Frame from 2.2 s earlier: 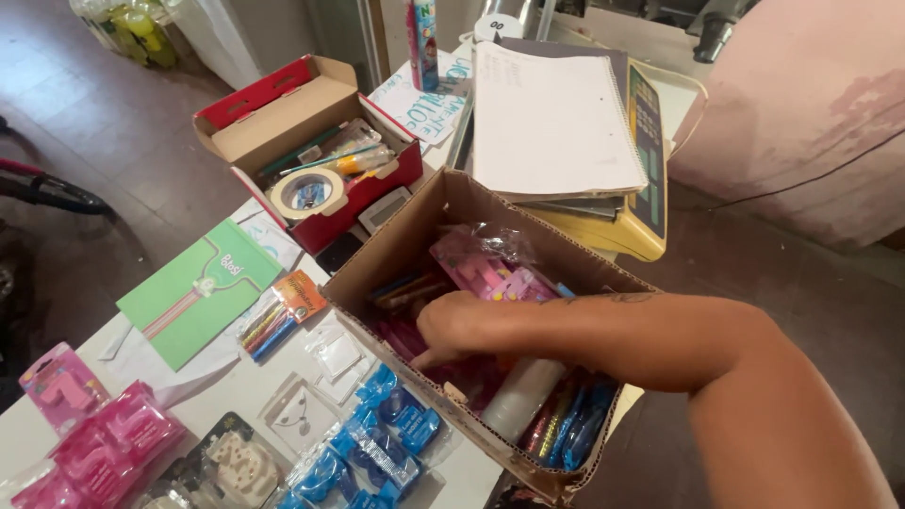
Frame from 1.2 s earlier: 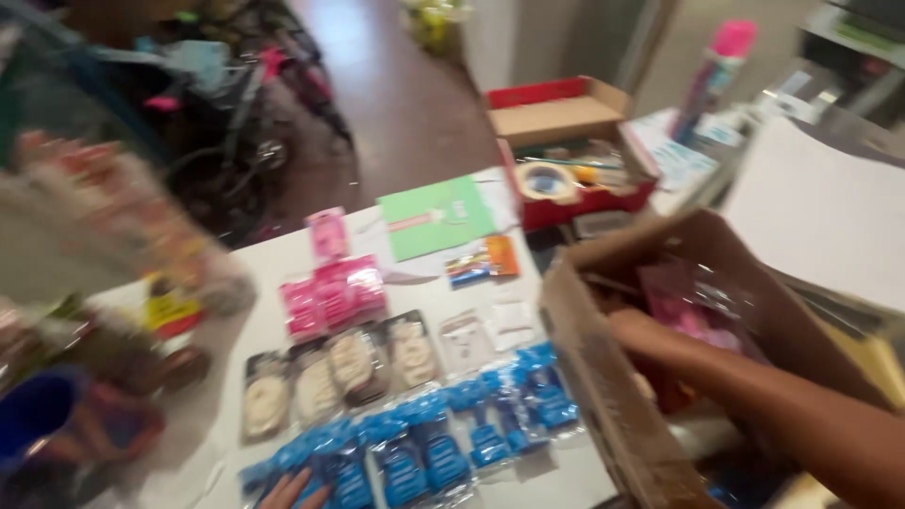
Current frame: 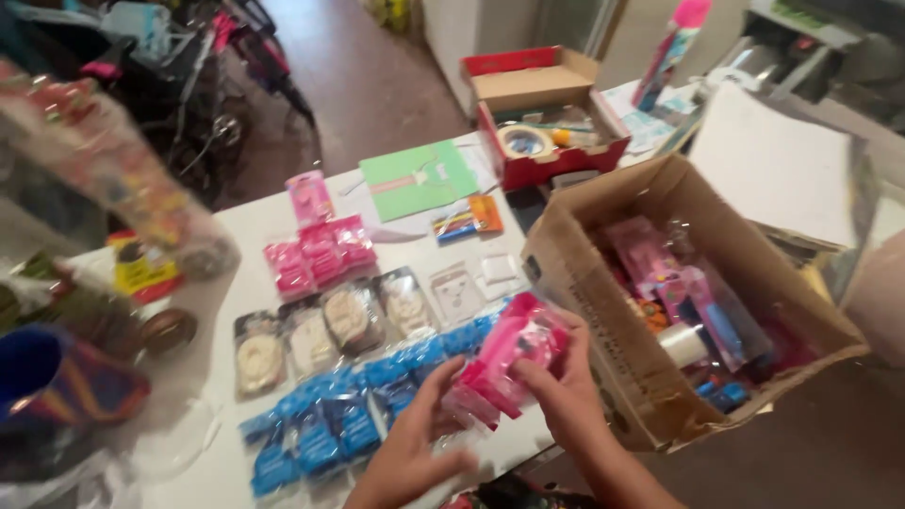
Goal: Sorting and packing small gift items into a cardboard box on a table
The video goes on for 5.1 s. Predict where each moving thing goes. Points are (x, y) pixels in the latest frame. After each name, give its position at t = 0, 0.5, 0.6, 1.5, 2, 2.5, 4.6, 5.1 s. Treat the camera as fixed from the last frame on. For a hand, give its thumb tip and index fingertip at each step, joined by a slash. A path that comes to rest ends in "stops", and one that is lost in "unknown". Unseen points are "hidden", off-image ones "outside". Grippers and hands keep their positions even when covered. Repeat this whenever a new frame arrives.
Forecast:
bunch of pink candle packets: (509, 359) (456, 392) (456, 388) (487, 398) (501, 391) (505, 384) (524, 364) (503, 369)
pink candle packet: hidden hidden hidden hidden (394, 385) (387, 420) (234, 300) (222, 302)
left hand: (479, 457)/(466, 360) (456, 430)/(445, 370) (454, 426)/(443, 369) (466, 430)/(459, 394) (409, 414)/(404, 381) (386, 414)/(384, 405) (234, 305)/(238, 298) (470, 429)/(475, 375)
right hand: (517, 367)/(541, 317) (485, 390)/(502, 323) (488, 395)/(506, 325) (487, 423)/(475, 398) (491, 415)/(479, 395) (495, 410)/(488, 384) (511, 391)/(518, 367) (491, 390)/(487, 366)

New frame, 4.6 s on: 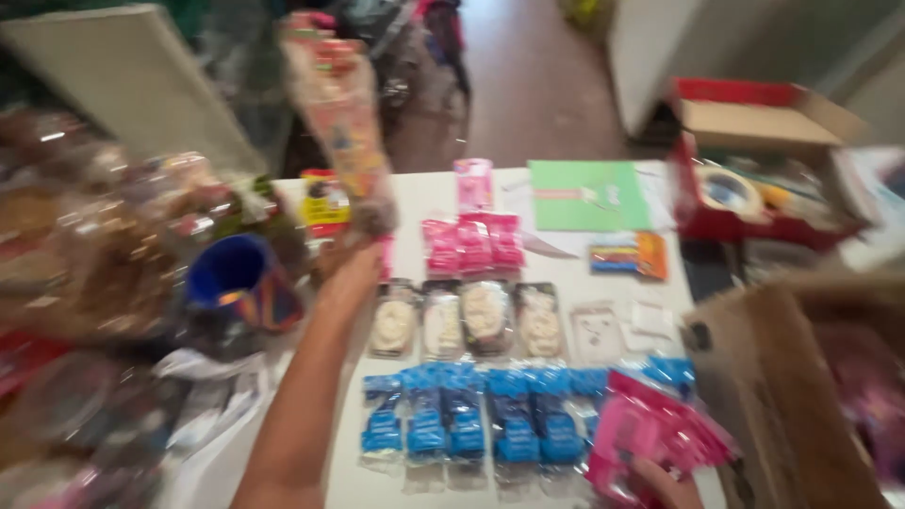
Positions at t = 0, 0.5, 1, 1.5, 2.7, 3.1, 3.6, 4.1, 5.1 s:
bunch of pink candle packets: (651, 436) (645, 443) (648, 468) (659, 473) (633, 444) (644, 468) (640, 453) (643, 462) (687, 462)
pink candle packet: hidden hidden (599, 432) (480, 363) (384, 262) stops
pink candle packet: hidden hidden hidden hidden hidden (600, 428) (612, 462) (609, 462) (405, 227)
left hand: (381, 261)/(385, 255) (596, 493)/(628, 444) (583, 480)/(590, 432) (466, 367)/(449, 331) (602, 467)/(587, 395) (608, 492)/(597, 380) outside/(603, 420) outside/(606, 456) (415, 239)/(384, 216)
right hand: (629, 459)/(640, 434) (618, 455)/(616, 424) (613, 476)/(603, 445) (624, 476)/(616, 447) (637, 440)/(598, 423) (648, 441)/(610, 439) (645, 433)/(597, 441) (677, 443)/(601, 406) (703, 431)/(667, 424)

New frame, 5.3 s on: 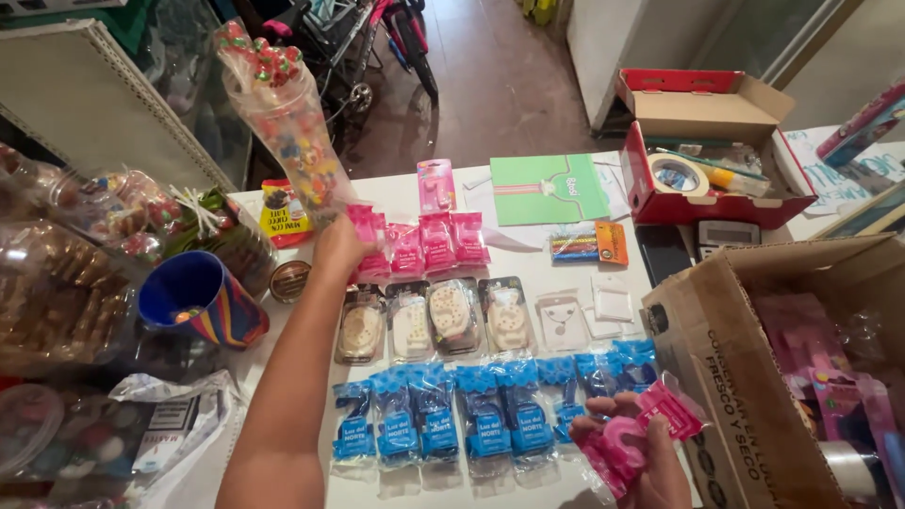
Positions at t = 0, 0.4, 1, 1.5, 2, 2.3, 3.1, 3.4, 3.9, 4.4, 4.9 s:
bunch of pink candle packets: (636, 438) (634, 432) (618, 426) (634, 434) (624, 426) (578, 414) (536, 397) (393, 272) (391, 253) (409, 245) (423, 245)
left hand: (385, 247)/(353, 241) (378, 253)/(360, 253) (358, 255)/(365, 261) (497, 347)/(491, 315) (590, 449)/(601, 421) (542, 392)/(535, 425) (531, 402)/(533, 360) (385, 269)/(394, 276) (397, 240)/(397, 249) (413, 237)/(414, 242) (424, 237)/(429, 242)
right hand: (656, 413)/(622, 405) (660, 413)/(622, 400) (643, 399)/(598, 398) (665, 398)/(588, 399) (649, 419)/(621, 403) (596, 452)/(603, 435) (571, 499)/(567, 464) (571, 475)/(577, 437) (566, 468)/(568, 426) stops

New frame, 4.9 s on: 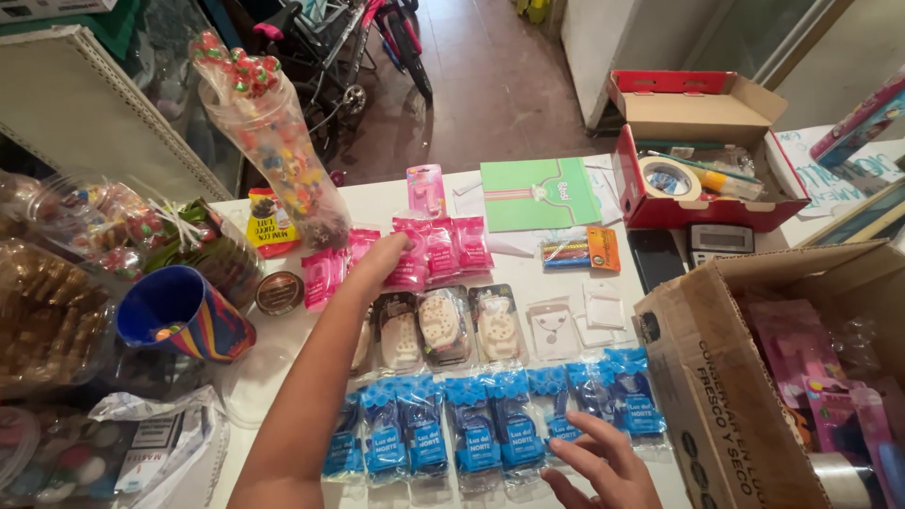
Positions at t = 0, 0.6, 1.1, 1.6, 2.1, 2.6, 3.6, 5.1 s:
pink candle packet: (440, 247) (440, 247) (447, 246) (467, 245) stops
pink candle packet: (472, 245) (472, 245) (477, 243) (500, 242) stops
left hand: (410, 247)/(415, 252) (414, 249)/(407, 249) (423, 252)/(419, 254) (422, 243)/(421, 244) (398, 251)/(384, 235) (410, 272)/(407, 253) (353, 302)/(344, 256) (376, 280)/(371, 268)
right hand: (553, 478)/(550, 439) (511, 274)/(525, 252) (478, 237)/(486, 245) (512, 245)/(519, 239) (524, 285)/(530, 244) (563, 368)/(549, 320) (583, 385)/(571, 334) (595, 387)/(586, 333)

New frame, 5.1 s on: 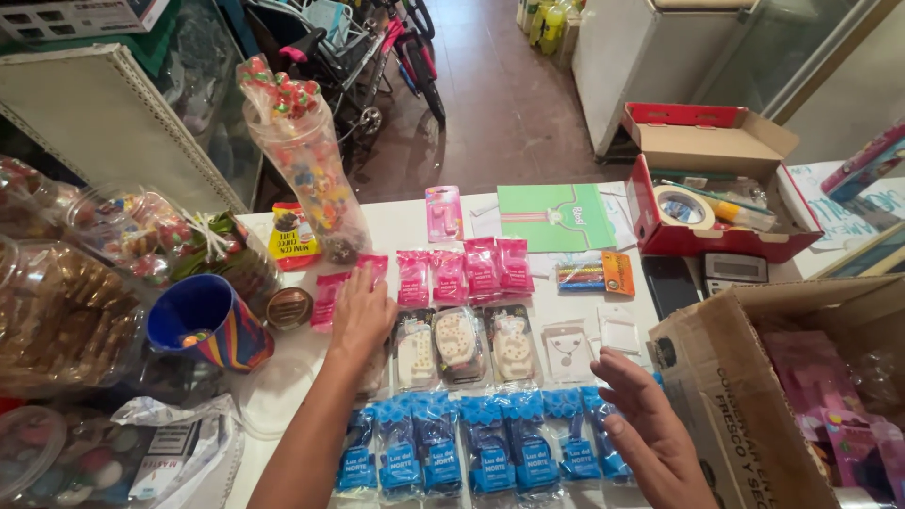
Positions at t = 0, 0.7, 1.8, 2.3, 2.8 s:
bunch of pink candle packets: (413, 277) (408, 274) hidden hidden (383, 281)
left hand: (389, 299)/(385, 286) (426, 295)/(425, 278) unknown
right hand: (613, 416)/(603, 361) (620, 422)/(607, 365) outside outside/(893, 436) (785, 420)/(809, 380)

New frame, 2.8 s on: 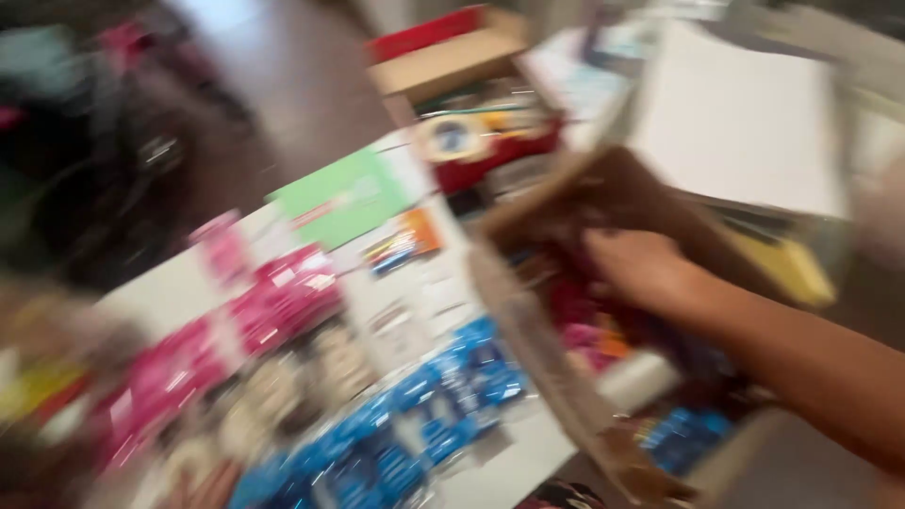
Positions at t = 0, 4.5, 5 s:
small bunch of pink candle packets: (577, 325) (576, 341) (614, 240)
pink card with blue number candle: hidden (653, 297) (678, 342)
right hand: (596, 295)/(600, 252) (564, 336)/(564, 318) (606, 270)/(606, 217)

